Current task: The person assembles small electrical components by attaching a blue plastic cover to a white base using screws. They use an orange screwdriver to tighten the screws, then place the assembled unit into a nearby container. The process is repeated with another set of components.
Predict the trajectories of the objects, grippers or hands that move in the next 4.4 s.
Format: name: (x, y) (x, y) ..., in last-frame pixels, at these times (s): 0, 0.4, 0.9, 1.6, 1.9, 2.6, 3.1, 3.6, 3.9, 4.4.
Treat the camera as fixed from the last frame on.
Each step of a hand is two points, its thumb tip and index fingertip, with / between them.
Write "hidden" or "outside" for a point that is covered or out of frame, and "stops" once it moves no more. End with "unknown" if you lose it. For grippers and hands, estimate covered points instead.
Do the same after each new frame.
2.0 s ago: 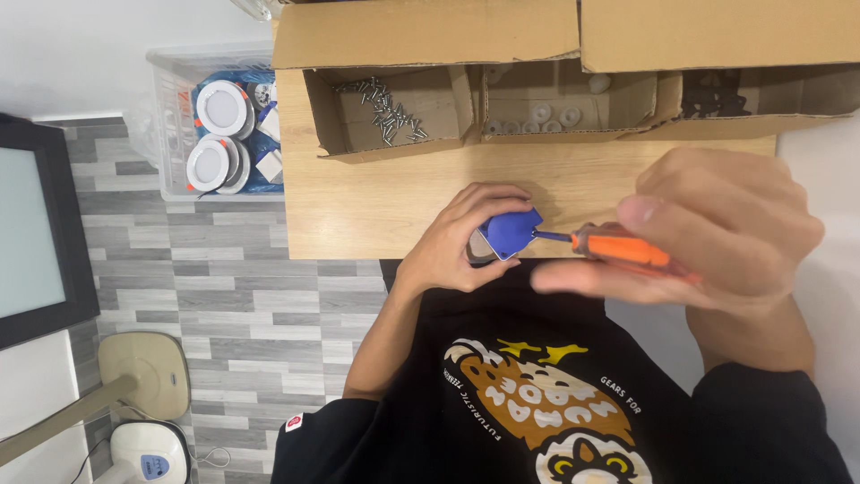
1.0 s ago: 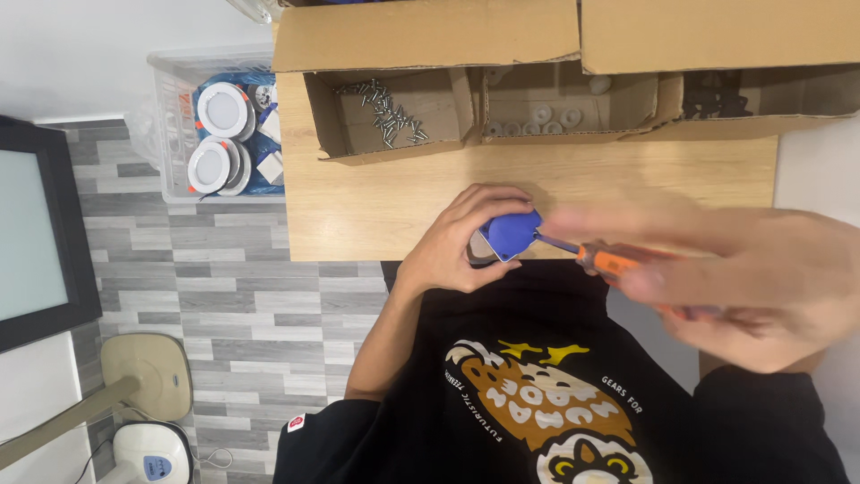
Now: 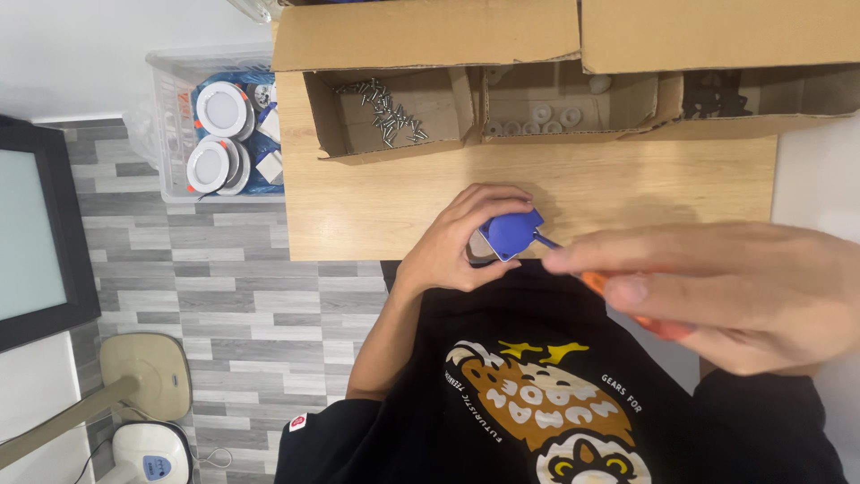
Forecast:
orange-handled screwdriver: (601, 284) (609, 271) (619, 281) (620, 268) (602, 254) (594, 268) (680, 214) (491, 112) (460, 110) (502, 107)
right hand: (662, 295)/(618, 283) (538, 283)/(599, 246) (651, 296)/(578, 276) (676, 269)/(593, 278) (569, 266)/(592, 250) (614, 259)/(577, 258) (706, 244)/(665, 186) (513, 135)/(525, 112) (460, 126)/(483, 105) (531, 127)/(559, 98)

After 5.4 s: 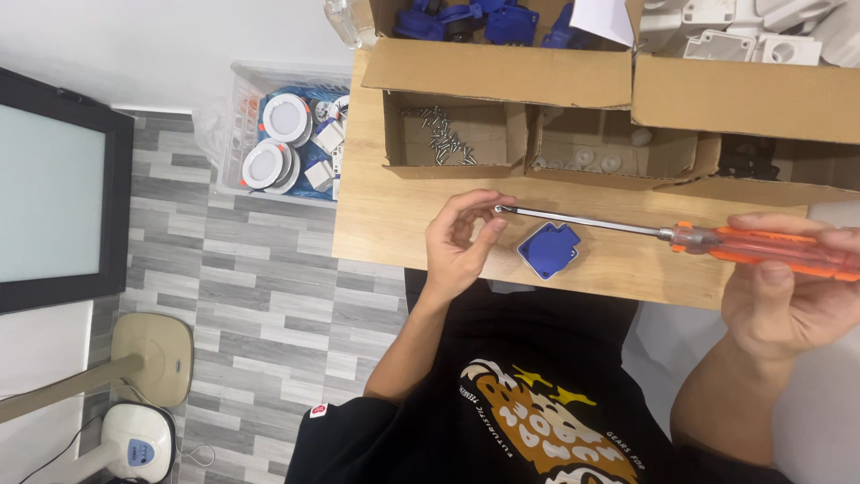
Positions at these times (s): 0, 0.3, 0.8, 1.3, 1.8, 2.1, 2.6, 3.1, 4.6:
orange-handled screwdriver: (719, 242) (718, 243) (733, 252) (769, 268) (783, 284) (782, 267) (738, 256) (707, 268) (709, 269)
blue socket cover on white base: (548, 250) (548, 250) (548, 250) (547, 252) (553, 249) (563, 242) (558, 248) stops
small metal screw: (500, 208) (500, 214) (520, 231) (551, 271) (603, 262) (602, 248) (592, 245) (593, 248) (602, 245)
left hand: (504, 221)/(497, 196) (506, 223)/(502, 207) (520, 237)/(521, 223) (561, 294)/(559, 242) (555, 270)/(576, 238) (582, 264)/(581, 224) (561, 269)/(573, 222) (573, 276)/(575, 222) (574, 276)/(578, 224)
right hand: (775, 258)/(825, 232) (774, 261)/(823, 233) (803, 262)/(811, 236) outside/(817, 232) outside/(824, 246) (823, 285)/(791, 229) (768, 289)/(851, 231) (702, 293)/(728, 225) (724, 290)/(742, 248)

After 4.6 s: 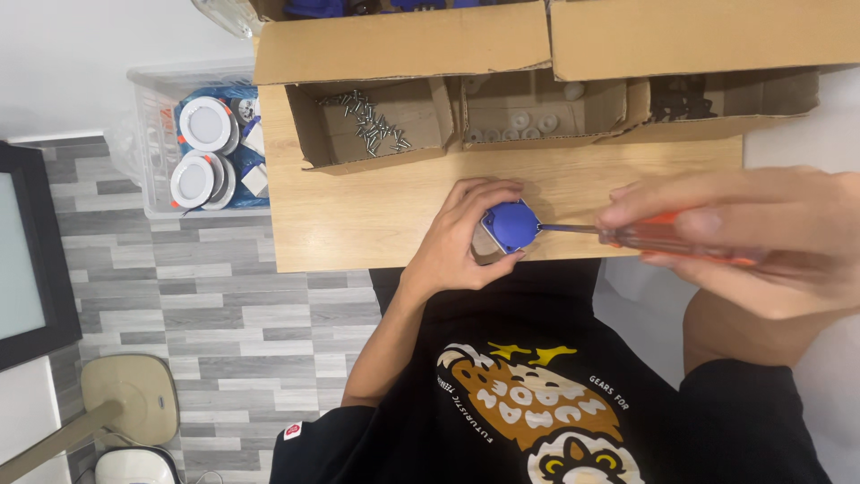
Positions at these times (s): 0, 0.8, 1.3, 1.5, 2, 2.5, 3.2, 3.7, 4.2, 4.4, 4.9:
orange-handled screwdriver: (648, 237) (653, 236) (622, 234) (624, 240) (616, 247) (629, 236) (605, 236) (617, 237) (622, 244) (626, 243) (698, 211)
small metal screw: (539, 227) (567, 221) (564, 222) (568, 221) (567, 221) (575, 218) (564, 219) (561, 220) hidden hidden hidden
right hand: (668, 252)/(675, 216) (678, 238)/(660, 209) (572, 245)/(615, 212) (549, 276)/(614, 201) (590, 257)/(601, 223) (633, 253)/(613, 212) (578, 267)/(607, 222) (587, 260)/(628, 226) (656, 227)/(634, 235) (662, 220)/(608, 217) (707, 170)/(659, 154)

